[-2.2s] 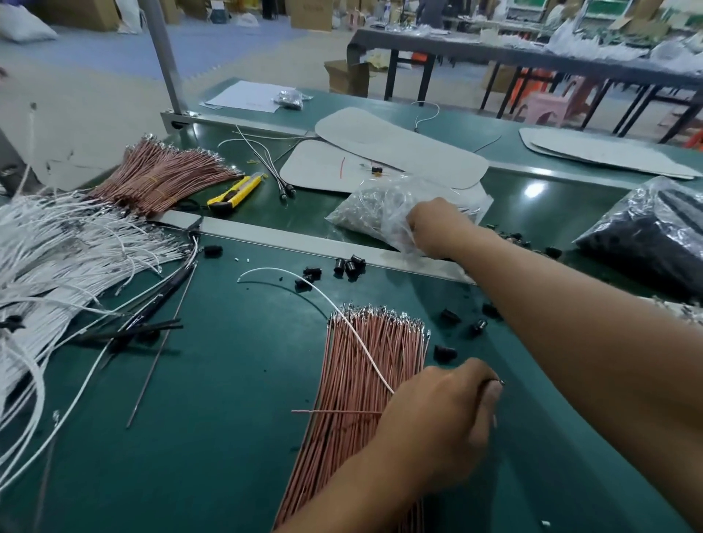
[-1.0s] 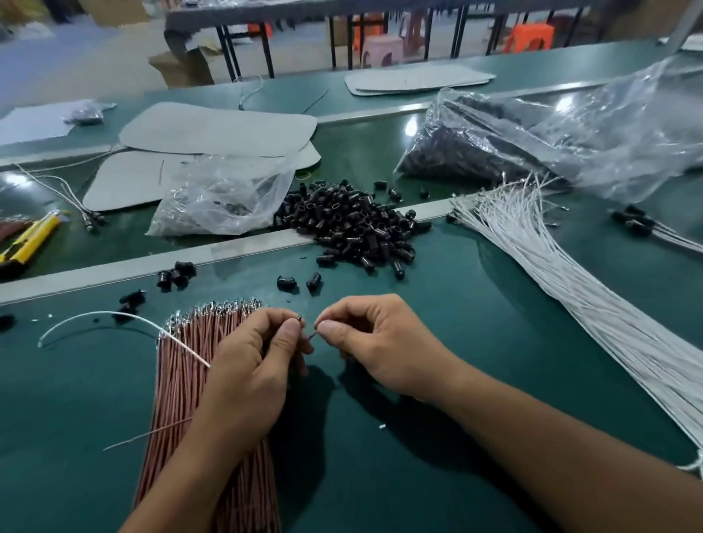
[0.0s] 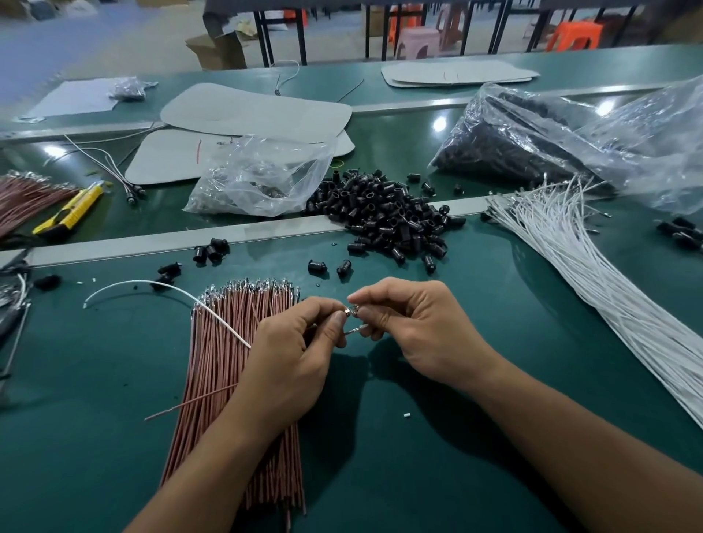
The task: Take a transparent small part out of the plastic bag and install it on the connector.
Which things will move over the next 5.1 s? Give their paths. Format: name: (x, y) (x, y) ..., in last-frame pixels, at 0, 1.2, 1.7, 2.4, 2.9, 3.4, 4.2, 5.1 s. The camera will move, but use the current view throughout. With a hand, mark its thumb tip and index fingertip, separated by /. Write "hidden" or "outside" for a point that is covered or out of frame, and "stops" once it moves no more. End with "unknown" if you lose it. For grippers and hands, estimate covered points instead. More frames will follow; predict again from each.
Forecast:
white and brown wire pair with black connector: (244, 342) (245, 338) (243, 332) (240, 329) (238, 327) (237, 328) (243, 339) (339, 321)
small transparent part: (354, 311) (355, 316) (355, 308) (337, 280) (352, 291) (361, 305) (368, 325) (377, 299)
left hand: (341, 317)/(352, 323) (345, 323)/(357, 328) (348, 317)/(357, 315) (335, 298)/(342, 303) (345, 307)/(353, 303) (355, 318)/(360, 315) (360, 333)/(365, 340) (332, 316)/(343, 338)
right hand: (357, 312)/(347, 298) (363, 314)/(351, 306) (357, 309)/(345, 287) (351, 309)/(345, 307) (350, 312)/(346, 311) (356, 318)/(355, 325) (360, 341)/(353, 310) (385, 296)/(377, 296)

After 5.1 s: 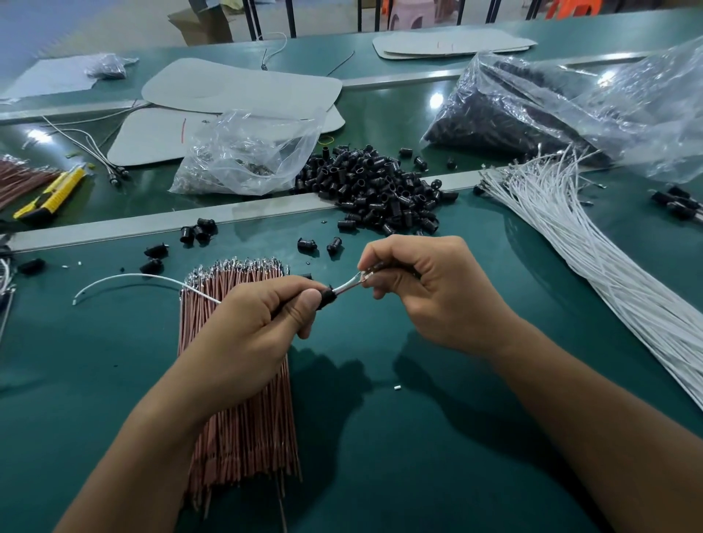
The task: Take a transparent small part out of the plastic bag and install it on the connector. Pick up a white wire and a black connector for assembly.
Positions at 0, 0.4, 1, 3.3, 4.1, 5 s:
white and brown wire pair with black connector: (326, 297) (335, 296) (343, 286) outside hidden outside
single white wire: hidden hidden hidden hidden (582, 208) (423, 150)
left hand: (319, 291)/(331, 312) (324, 306)/(338, 316) (332, 285)/(349, 306) (284, 289)/(284, 287) (327, 304)/(337, 257) (315, 276)/(323, 253)
right hand: (374, 271)/(365, 270) (374, 264)/(368, 266) (360, 278)/(356, 273) outside (567, 202)/(591, 219) (467, 137)/(467, 113)

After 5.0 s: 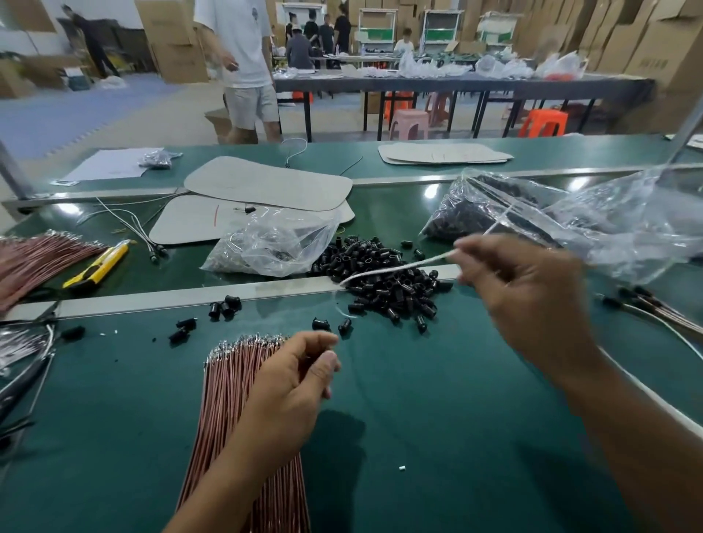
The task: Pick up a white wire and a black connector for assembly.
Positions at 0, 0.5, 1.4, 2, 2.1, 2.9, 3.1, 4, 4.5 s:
single white wire: (423, 262) (373, 341) (407, 346) (466, 313) (471, 310) (475, 304) (476, 306) (477, 313) (478, 315)
black connector: hidden (273, 340) (283, 350) (336, 373) (343, 371) (347, 369) stops
left hand: (332, 356)/(340, 336) (278, 316)/(292, 295) (287, 334)/(300, 322) (360, 378)/(370, 381) (348, 374)/(363, 359) (348, 383)/(361, 364) (349, 381)/(359, 359) stops
right hand: (456, 256)/(455, 239) (431, 335)/(432, 334) (411, 349)/(406, 354) (359, 373)/(347, 367) (367, 363)/(357, 357) (375, 354)/(377, 361) (369, 362)/(372, 368) (366, 363)/(371, 371) (369, 357)/(374, 367)

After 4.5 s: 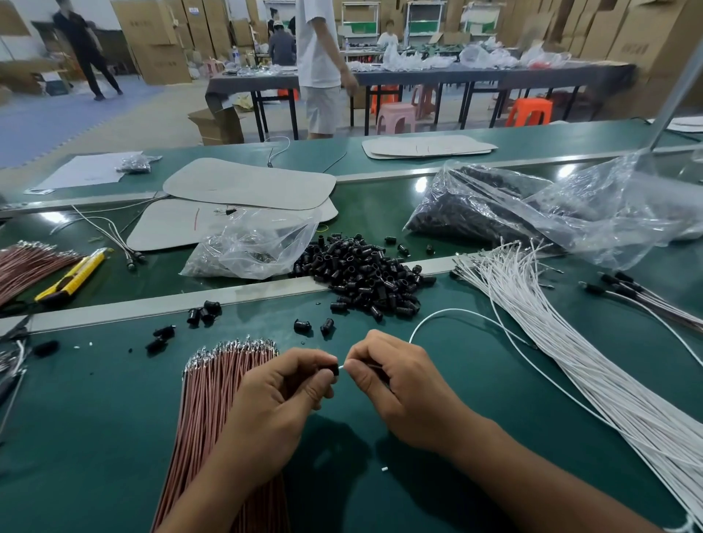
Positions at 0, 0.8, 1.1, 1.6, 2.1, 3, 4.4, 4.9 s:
right hand: (347, 358)/(353, 368) (347, 361)/(343, 360) (348, 362)/(349, 365) (345, 362)/(347, 365) (342, 374)/(344, 372) (351, 355)/(354, 364) (343, 364)/(346, 370) (348, 358)/(352, 366)

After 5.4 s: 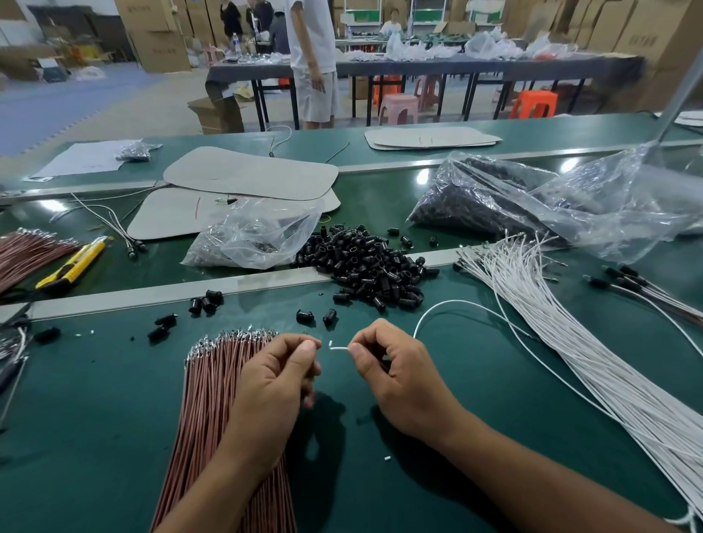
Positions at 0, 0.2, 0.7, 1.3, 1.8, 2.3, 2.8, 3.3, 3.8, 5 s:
black connector: hidden hidden hidden (323, 355) (329, 361) (332, 364) (332, 361) (331, 361) (332, 363) (333, 367)
left hand: (309, 344)/(326, 350) (331, 363)/(339, 351) (328, 361)/(332, 353) (325, 372)/(325, 342) (332, 376)/(334, 357) (335, 380)/(337, 361) (333, 376)/(333, 357) (329, 374)/(333, 358) (323, 366)/(338, 362) (326, 369)/(338, 361)
right hand: (352, 344)/(353, 355) (345, 350)/(345, 358) (350, 350)/(350, 357) (356, 349)/(356, 350) (353, 352)/(355, 355) (349, 354)/(351, 358) (349, 348)/(348, 359) (347, 355)/(346, 361) (346, 357)/(346, 362) (343, 362)/(345, 366)

